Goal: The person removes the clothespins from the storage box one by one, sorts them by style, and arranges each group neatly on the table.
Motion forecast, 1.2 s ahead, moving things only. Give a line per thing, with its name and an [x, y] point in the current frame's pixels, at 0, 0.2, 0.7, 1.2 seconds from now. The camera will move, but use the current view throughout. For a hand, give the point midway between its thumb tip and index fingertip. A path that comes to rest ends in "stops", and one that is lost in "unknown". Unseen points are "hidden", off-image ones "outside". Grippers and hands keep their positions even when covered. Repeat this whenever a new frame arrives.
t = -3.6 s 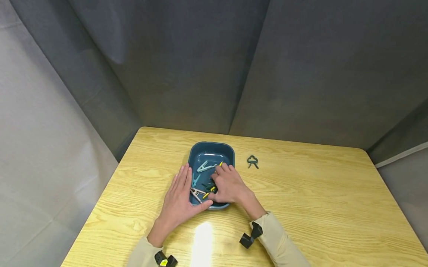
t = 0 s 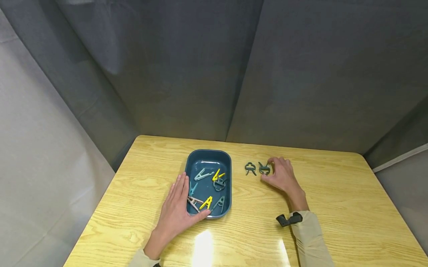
right hand: [271, 168] [271, 168] [272, 167] [262, 166]

